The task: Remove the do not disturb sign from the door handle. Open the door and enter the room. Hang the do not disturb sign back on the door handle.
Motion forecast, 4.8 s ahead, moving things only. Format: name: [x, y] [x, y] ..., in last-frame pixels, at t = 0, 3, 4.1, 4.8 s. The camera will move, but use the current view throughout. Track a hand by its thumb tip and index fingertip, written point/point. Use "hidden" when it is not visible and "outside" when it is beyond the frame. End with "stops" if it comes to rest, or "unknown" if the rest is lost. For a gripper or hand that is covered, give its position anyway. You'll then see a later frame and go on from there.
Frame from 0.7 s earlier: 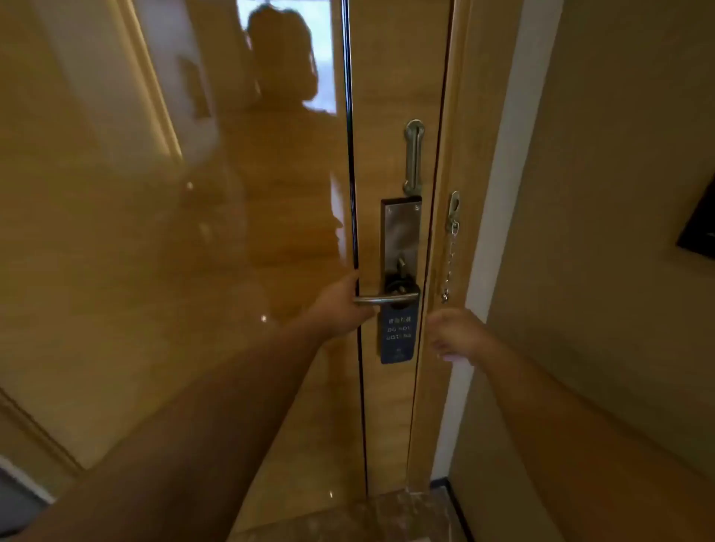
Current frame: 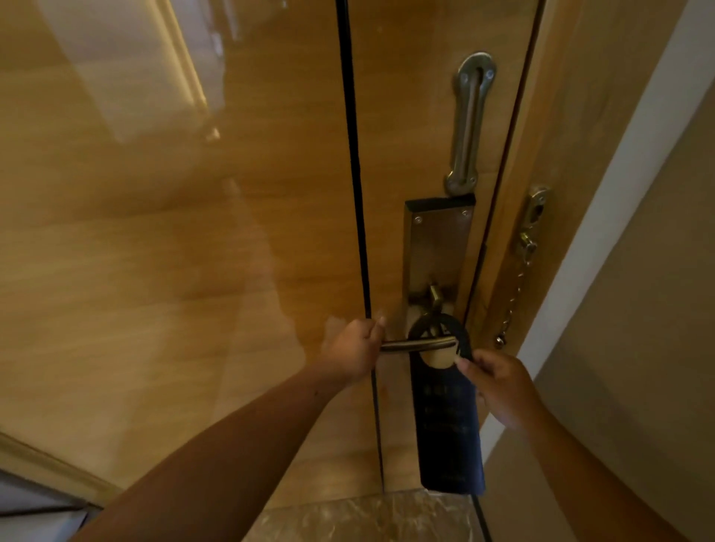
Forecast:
dark do not disturb sign: [445, 408] outside hidden hidden
glossy wooden door: [257, 246] outside hidden hidden

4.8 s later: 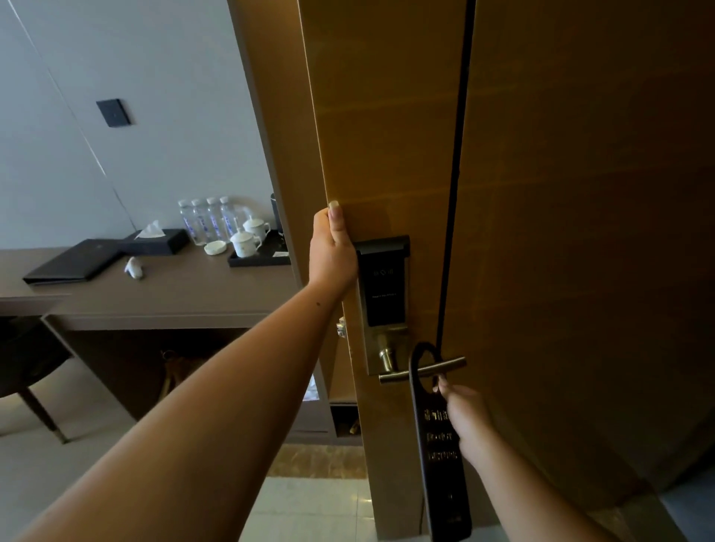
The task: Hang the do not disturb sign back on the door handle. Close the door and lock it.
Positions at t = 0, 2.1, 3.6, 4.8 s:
glossy wooden door: [492, 257] outside hidden hidden
left hand: [333, 203]/[344, 213] outside unknown

